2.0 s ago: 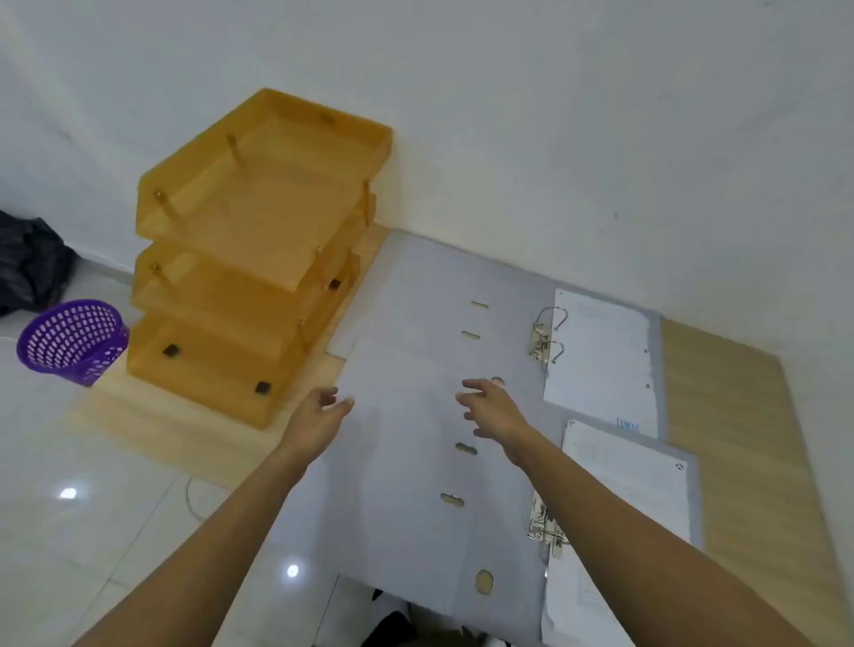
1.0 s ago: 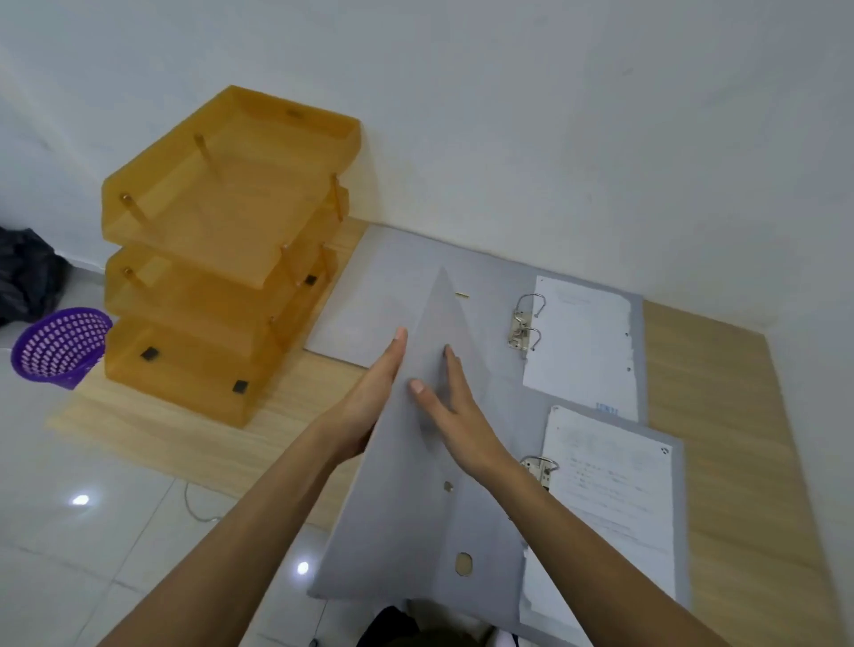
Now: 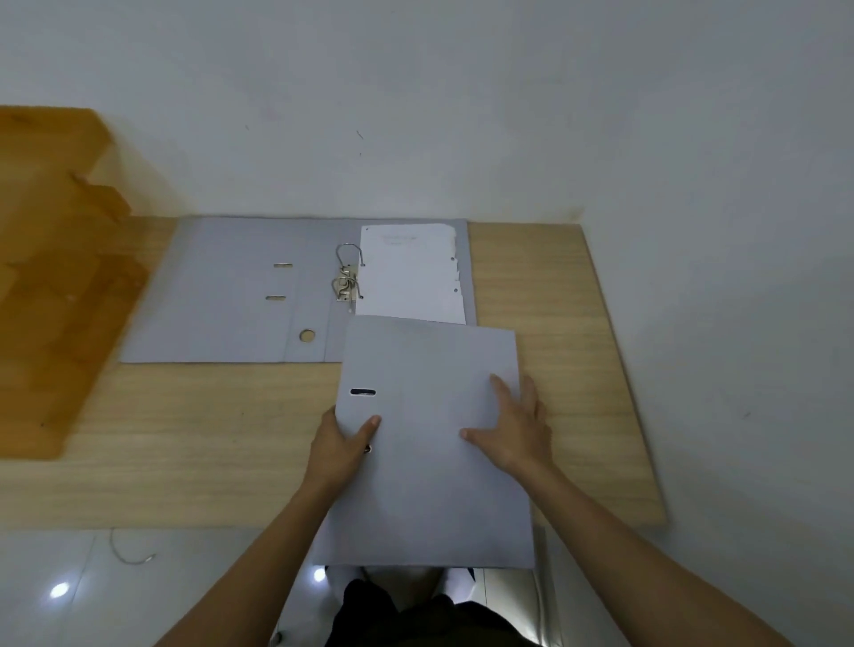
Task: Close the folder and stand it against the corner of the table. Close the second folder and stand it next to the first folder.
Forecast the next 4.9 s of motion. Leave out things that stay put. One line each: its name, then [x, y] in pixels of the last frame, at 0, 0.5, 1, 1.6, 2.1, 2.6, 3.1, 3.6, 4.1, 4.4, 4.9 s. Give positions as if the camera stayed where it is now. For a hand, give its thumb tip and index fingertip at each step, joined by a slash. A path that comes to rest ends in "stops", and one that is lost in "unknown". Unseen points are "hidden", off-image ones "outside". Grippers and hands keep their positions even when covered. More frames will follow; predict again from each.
grey lever arch folder: [427, 447] [430, 449] [464, 437] [565, 305] [608, 280] [632, 244] [631, 228] [626, 240] stops
left hand: [378, 417]/[353, 406] [391, 426]/[356, 413] [420, 366]/[455, 383] [557, 325]/[541, 249] [604, 356]/[584, 272] [648, 307]/[612, 233] [646, 282]/[615, 229] [579, 317]/[579, 300] [394, 349]/[400, 340] [277, 354]/[287, 345] [187, 359]/[196, 353]
right hand: [461, 429]/[496, 374] [446, 470]/[460, 403] [472, 370]/[494, 362] [560, 271]/[591, 232] [632, 320]/[642, 302] [676, 277]/[659, 281] [687, 269]/[650, 270] [656, 301]/[629, 301] [473, 319]/[459, 322] [349, 330]/[339, 335] [237, 315]/[257, 293]

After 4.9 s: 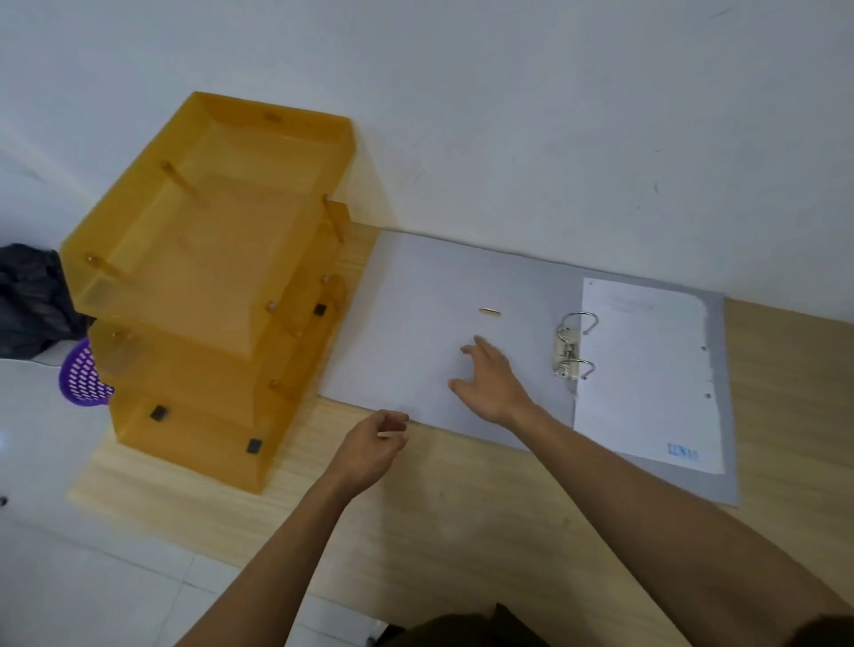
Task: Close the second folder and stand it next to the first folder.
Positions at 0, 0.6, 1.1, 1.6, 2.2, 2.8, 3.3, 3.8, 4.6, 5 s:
grey lever arch folder: [534, 354] [555, 411] [558, 423] [534, 413] [581, 415] [616, 428] [626, 439] [654, 399] outside outside
left hand: [403, 430]/[405, 416] [384, 389]/[347, 363] [368, 417]/[363, 415] [368, 312]/[437, 317] [539, 409]/[501, 389] [594, 457]/[548, 406] [581, 408]/[575, 423] [740, 415]/[729, 395] outside outside
right hand: [450, 378]/[464, 347] [458, 453]/[469, 409] [410, 433]/[432, 391] [406, 343]/[441, 318] [648, 385]/[659, 333] [611, 451]/[629, 391] [621, 421]/[650, 405] [766, 372]/[706, 345] outside outside

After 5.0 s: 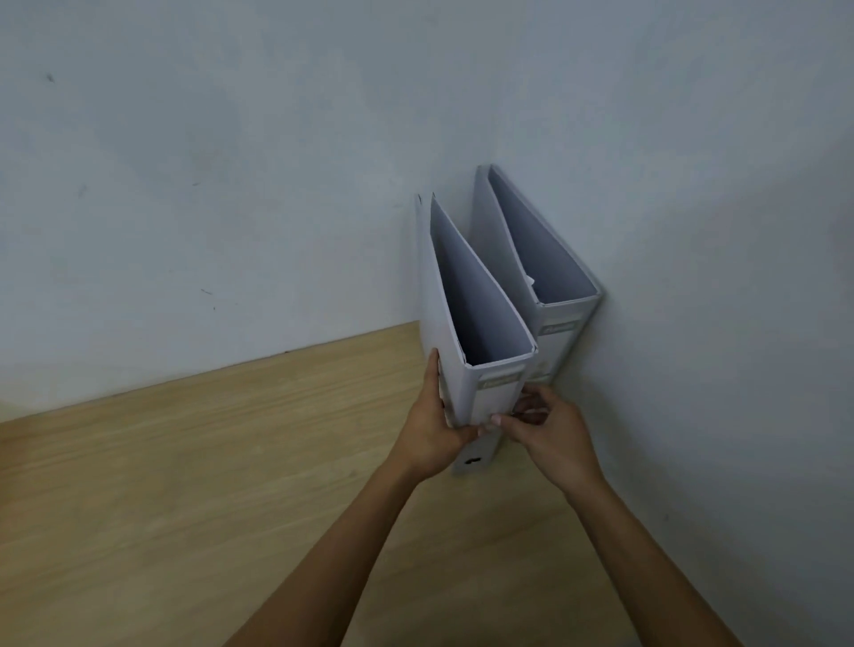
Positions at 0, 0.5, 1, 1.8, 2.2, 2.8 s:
grey lever arch folder: [471, 347] [472, 311] [473, 311] [454, 323] [460, 330] [470, 315]
left hand: [488, 429]/[435, 350] [493, 390]/[445, 324] [483, 392]/[452, 332] [206, 369]/[180, 312] [282, 397]/[265, 346] [482, 403]/[446, 340]
right hand: [491, 420]/[503, 393] [498, 378]/[518, 378] [501, 382]/[517, 378] [405, 382]/[422, 379] [420, 384]/[435, 379] [496, 390]/[480, 378]

